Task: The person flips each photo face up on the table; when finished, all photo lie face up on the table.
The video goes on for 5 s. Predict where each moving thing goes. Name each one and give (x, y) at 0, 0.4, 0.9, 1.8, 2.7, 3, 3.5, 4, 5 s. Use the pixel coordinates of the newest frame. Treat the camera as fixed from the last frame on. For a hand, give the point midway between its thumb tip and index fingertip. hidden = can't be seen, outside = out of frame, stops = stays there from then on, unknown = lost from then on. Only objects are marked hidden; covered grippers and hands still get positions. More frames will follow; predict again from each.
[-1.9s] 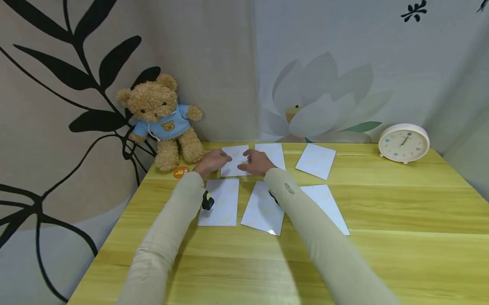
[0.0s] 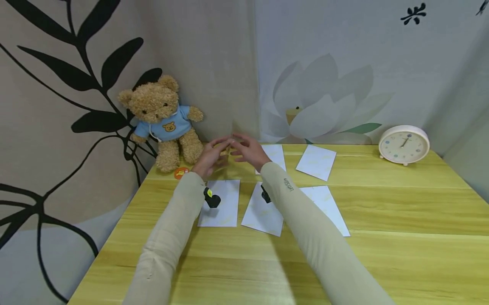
sunflower photo: (231, 148) (232, 147) (233, 155) (234, 159) stops
salad bowl photo: (274, 158) (274, 158) (274, 158) (274, 158) (274, 158) (272, 159) (271, 159) (270, 150) (270, 144)
left hand: (224, 138) (224, 146) (217, 151) (222, 153) (257, 153) (258, 154) (258, 154) (256, 144) (266, 139)
right hand: (227, 137) (240, 142) (244, 153) (251, 151) (284, 150) (275, 157) (272, 161) (266, 150) (267, 138)

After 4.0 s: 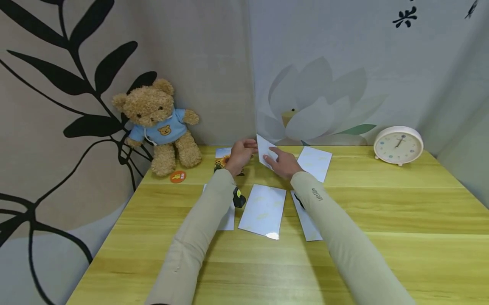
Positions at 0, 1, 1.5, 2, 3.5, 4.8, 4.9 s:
left hand: (252, 146) (262, 141) (262, 141) (255, 147) (248, 152) (262, 151) (270, 152)
right hand: (262, 152) (263, 140) (265, 140) (272, 142) (276, 150) (286, 150) (295, 151)

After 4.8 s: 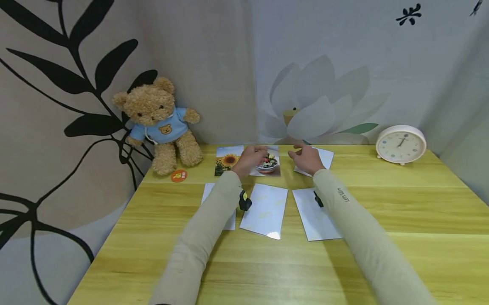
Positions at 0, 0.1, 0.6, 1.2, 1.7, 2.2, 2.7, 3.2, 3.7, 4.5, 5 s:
green monstera leaves photo: (322, 158) (322, 158) (314, 162) (310, 160) (307, 157) (311, 149) (321, 147) (321, 159) (317, 159) stops
left hand: (263, 150) (271, 152) (300, 159) (293, 153) (304, 147) (309, 146) (300, 147) (302, 155) (301, 153) (303, 159) (302, 158)
right hand: (288, 149) (297, 150) (322, 160) (309, 154) (304, 146) (317, 141) (334, 146) (335, 156) (329, 157) (326, 158) (326, 158)

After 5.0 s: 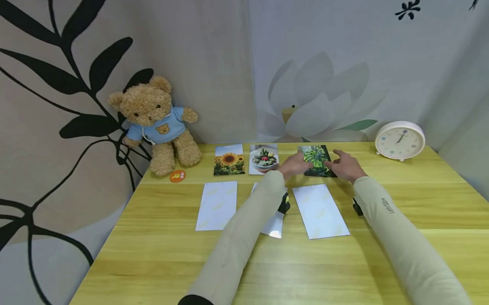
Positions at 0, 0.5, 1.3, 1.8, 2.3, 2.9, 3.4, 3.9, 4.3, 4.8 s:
fruit tart photo: (217, 205) (217, 205) (217, 205) (217, 205) (221, 204) (219, 203) (216, 197) (212, 195) (210, 192) (213, 186)
left hand: (302, 156) (275, 159) (198, 186) (195, 201) (200, 202) (196, 196) (196, 184) (203, 183) (204, 180) (196, 181)
right hand: (325, 155) (316, 156) (237, 186) (222, 194) (222, 195) (217, 196) (203, 189) (202, 185) (206, 183) (221, 178)

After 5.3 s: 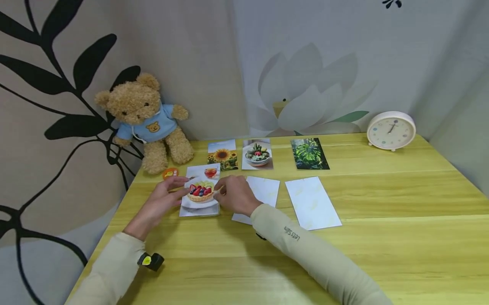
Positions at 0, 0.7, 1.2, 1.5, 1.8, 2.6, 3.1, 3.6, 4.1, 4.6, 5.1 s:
yellow ginkgo leaf photo: (259, 196) (259, 196) (259, 196) (253, 204) (251, 205) (250, 198) (254, 195) (252, 189) (257, 186) (257, 191) (252, 200)
left hand: (185, 183) (190, 190) (227, 191) (240, 196) (244, 198) (239, 177) (256, 181) (255, 184) (242, 181) (240, 185) (235, 186)
right hand: (209, 194) (207, 198) (236, 196) (265, 197) (269, 201) (256, 188) (255, 178) (264, 178) (275, 175) (270, 180) (259, 187)

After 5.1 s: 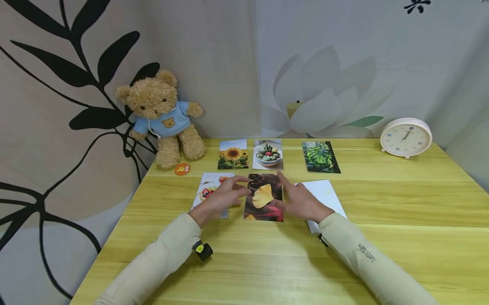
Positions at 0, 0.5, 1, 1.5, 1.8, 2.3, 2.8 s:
pastry on plate photo: (325, 199) (325, 199) (319, 203) (320, 196) (317, 192) (323, 179) (333, 183)
left hand: (245, 184) (266, 185) (300, 190) (302, 182) (311, 183) (329, 185) (317, 192)
right hand: (270, 186) (290, 193) (324, 204) (318, 195) (317, 184) (333, 176) (349, 182)

